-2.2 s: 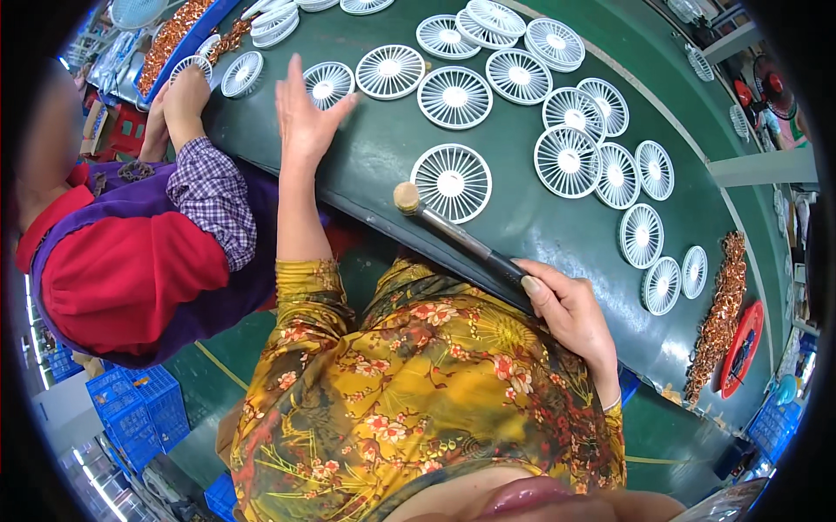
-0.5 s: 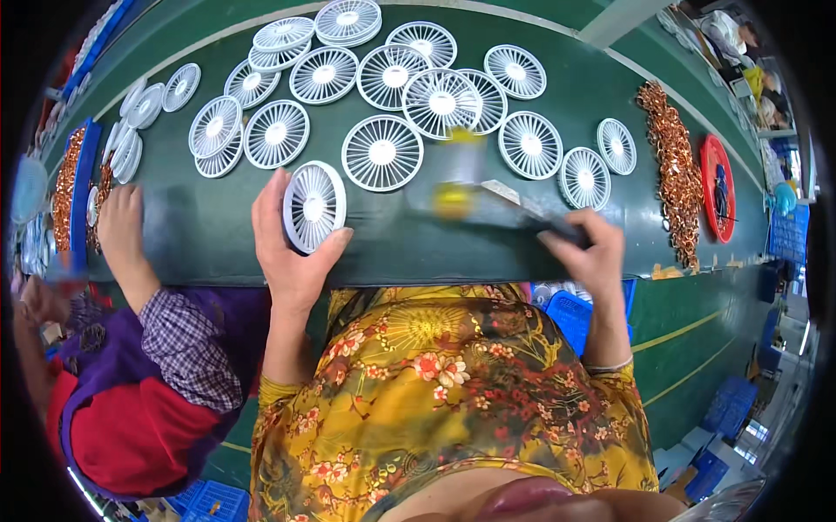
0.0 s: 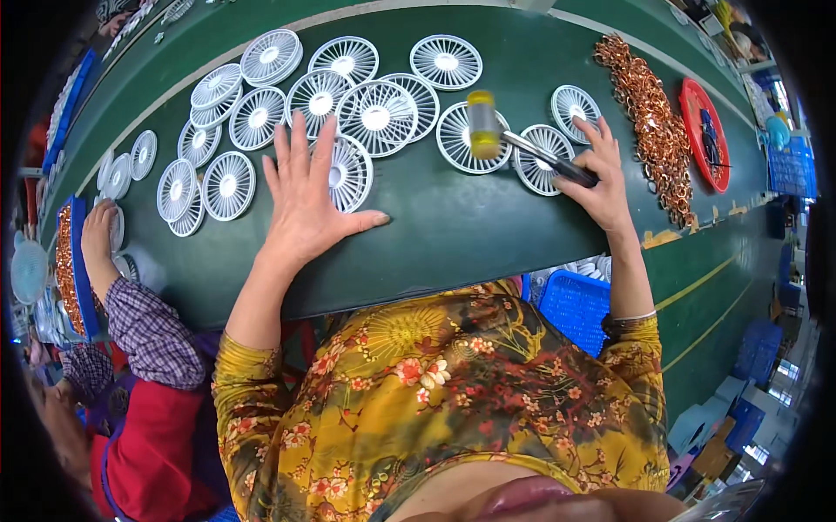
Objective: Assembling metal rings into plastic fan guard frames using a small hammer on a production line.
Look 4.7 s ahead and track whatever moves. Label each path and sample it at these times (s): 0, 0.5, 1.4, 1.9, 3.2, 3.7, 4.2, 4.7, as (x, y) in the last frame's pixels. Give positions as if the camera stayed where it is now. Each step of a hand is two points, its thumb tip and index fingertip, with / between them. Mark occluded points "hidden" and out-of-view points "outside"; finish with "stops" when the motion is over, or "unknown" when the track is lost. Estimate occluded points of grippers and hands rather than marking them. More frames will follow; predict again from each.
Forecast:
small yellow-headed hammer: (529, 147) (421, 74) outside (494, 61) stops
white plastic fan guard: (337, 174) (391, 86) hidden hidden hidden hidden hidden hidden
white plastic fan guard: (376, 117) (411, 32) hidden hidden hidden hidden hidden hidden
white plastic fan guard: (320, 104) (326, 39) hidden hidden hidden hidden hidden hidden
white plastic fan guard: (542, 159) (488, 124) hidden hidden hidden hidden hidden hidden
white plastic fan guard: (576, 114) (498, 56) hidden hidden hidden hidden hidden hidden
white plastic fan guard: hidden hidden hidden outside (359, 175) (413, 196) (425, 180) (464, 201)
copper-coloured metal ring: hidden hidden hidden hidden (504, 85) (421, 188) (430, 178) (458, 211)
left hand: (376, 215)/(330, 115) (422, 119)/(387, 37) (421, 14)/(414, 4) (371, 17)/outside (312, 141)/(343, 160) (369, 156)/(397, 170) (399, 163)/(406, 150) (453, 203)/(438, 169)
right hand: (555, 181)/(573, 170) (479, 107)/(503, 95) (491, 35)/(507, 35) (577, 64)/(594, 59) (511, 107)/(512, 94) (417, 204)/(430, 198) (427, 188)/(439, 169) (528, 168)/(522, 137)

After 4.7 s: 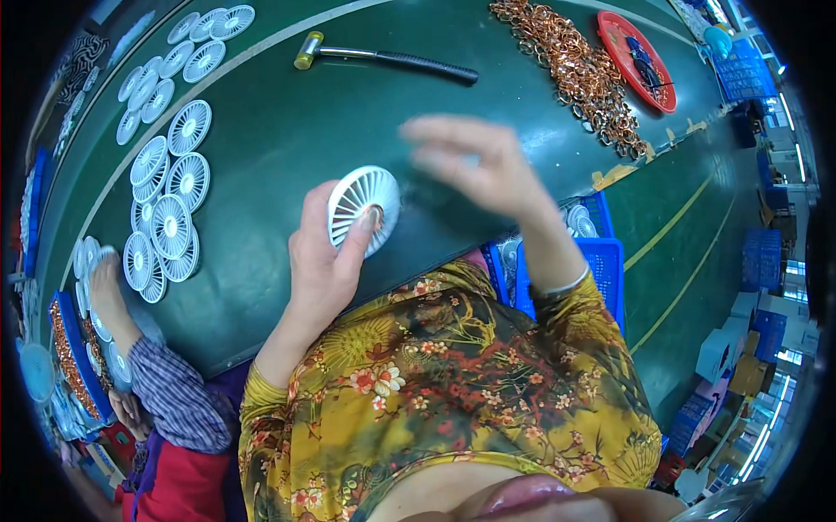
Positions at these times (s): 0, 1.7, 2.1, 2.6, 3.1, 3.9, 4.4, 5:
white plastic fan guard: hidden (242, 182) (337, 178) (254, 194) (255, 218) (320, 196) stops
white plastic fan guard: (179, 251) (179, 251) (179, 251) (179, 251) (179, 251) (179, 251) (236, 205) (322, 201)
copper-coloured metal ring: hidden (474, 79) (338, 180) (261, 195) hidden hidden hidden hidden
copper-coloured metal ring: hidden hidden hidden (411, 119) (446, 123) (433, 129) (414, 153) (333, 199)
left hand: (366, 213)/(344, 184) (219, 207)/(217, 191) (295, 180)/(310, 160) (262, 209)/(234, 192) (276, 246)/(270, 217) (231, 213)/(192, 200) (223, 215)/(225, 207) (305, 198)/(303, 173)
right hand: (434, 152)/(420, 123) (474, 94)/(480, 87) (350, 197)/(350, 188) (412, 139)/(418, 136) (445, 135)/(451, 134) (436, 139)/(444, 138) (413, 169)/(423, 165) (344, 216)/(340, 204)

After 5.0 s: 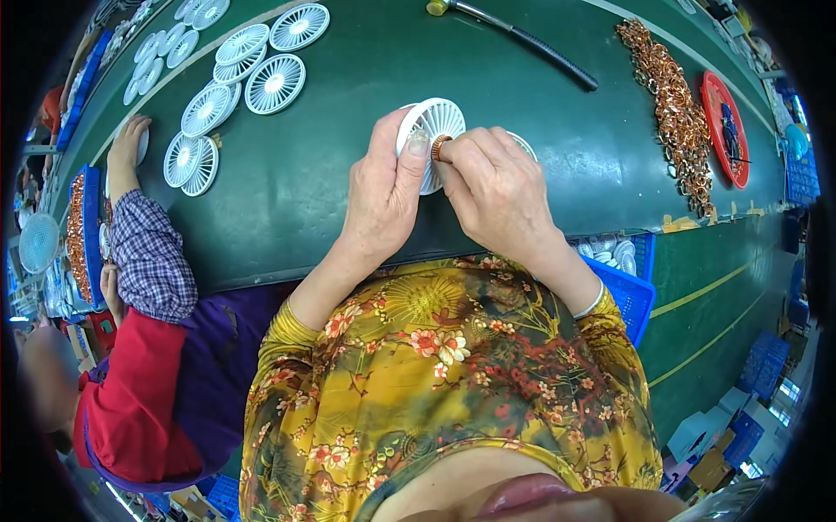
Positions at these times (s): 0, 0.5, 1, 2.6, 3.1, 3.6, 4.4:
white plastic fan guard: (432, 145) (428, 188) (301, 154) (318, 177) stops
white plastic fan guard: (274, 84) (274, 84) (274, 84) (445, 134) (449, 145) (510, 211) (573, 166)
copper-coloured metal ring: (441, 147) (428, 189) (307, 154) hidden hidden hidden hidden
copper-coloured metal ring: hidden hidden hidden (456, 135) (453, 146) (513, 222) hidden
left hand: (419, 136)/(417, 112) (420, 181)/(422, 150) (305, 158)/(278, 138) (424, 131)/(428, 121) (431, 153)/(439, 116) (511, 219)/(513, 170) (541, 177)/(557, 137)
right hand: (445, 168)/(449, 154) (434, 211)/(443, 180) (635, 118)/(646, 118) (453, 153)/(464, 146) (456, 163)/(461, 136) (574, 151)/(575, 126) (653, 125)/(655, 134)

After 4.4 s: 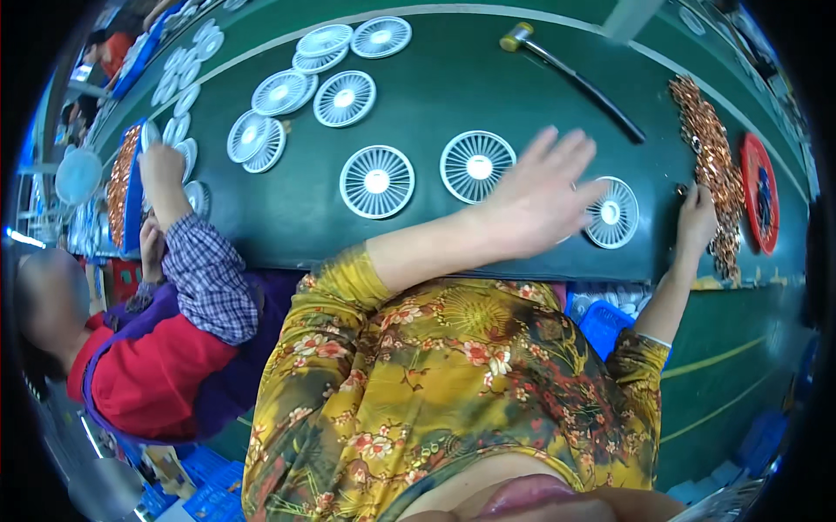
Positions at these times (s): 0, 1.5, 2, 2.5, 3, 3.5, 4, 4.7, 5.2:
white plastic fan guard: (380, 37) (526, 167) (520, 166) (536, 232) (566, 237) (484, 133) (496, 116) (352, 139) (302, 196)
copper-coloured metal ring: (682, 192) (537, 179) (523, 169) (534, 205) (544, 242) (476, 140) (484, 124) (368, 140) hidden
left hand: (580, 217)/(599, 180) (499, 138)/(495, 143) (512, 158)/(501, 136) (516, 211)/(522, 186) (534, 244)/(543, 197) (469, 144)/(454, 105) (477, 130)/(473, 90) (368, 153)/(349, 119) (326, 216)/(313, 187)
right hand: (690, 180)/(691, 188) (534, 199)/(547, 191) (516, 187)/(526, 181) (515, 250)/(525, 228) (551, 244)/(567, 190) (726, 224)/(740, 242) (729, 188)/(738, 193) (695, 216)/(694, 215) (696, 206)/(706, 203)

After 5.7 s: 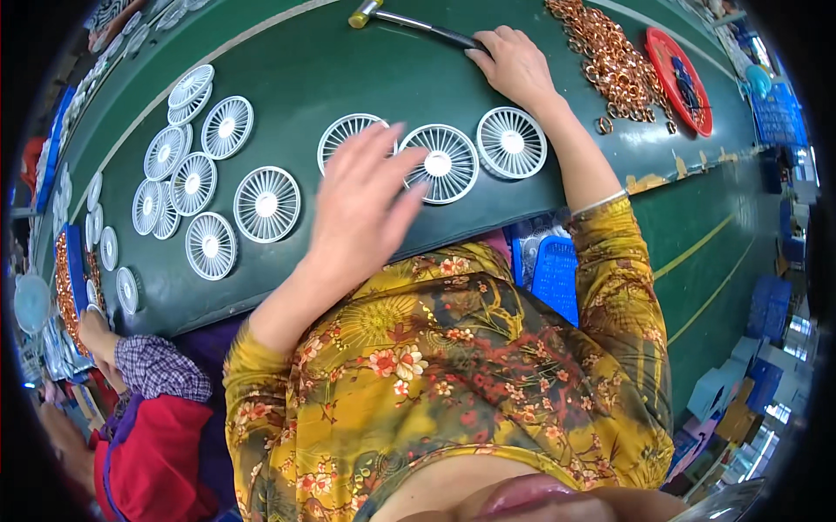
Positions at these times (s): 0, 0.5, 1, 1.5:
small yellow-headed hammer: (438, 30) (608, 108) (623, 184) (584, 174)
left hand: (413, 188)/(414, 151) (511, 173)/(512, 96) (515, 173)/(508, 84) (447, 207)/(446, 103)
right hand: (471, 53)/(479, 39) (623, 167)/(605, 149) (617, 259)/(614, 230) (601, 238)/(595, 206)

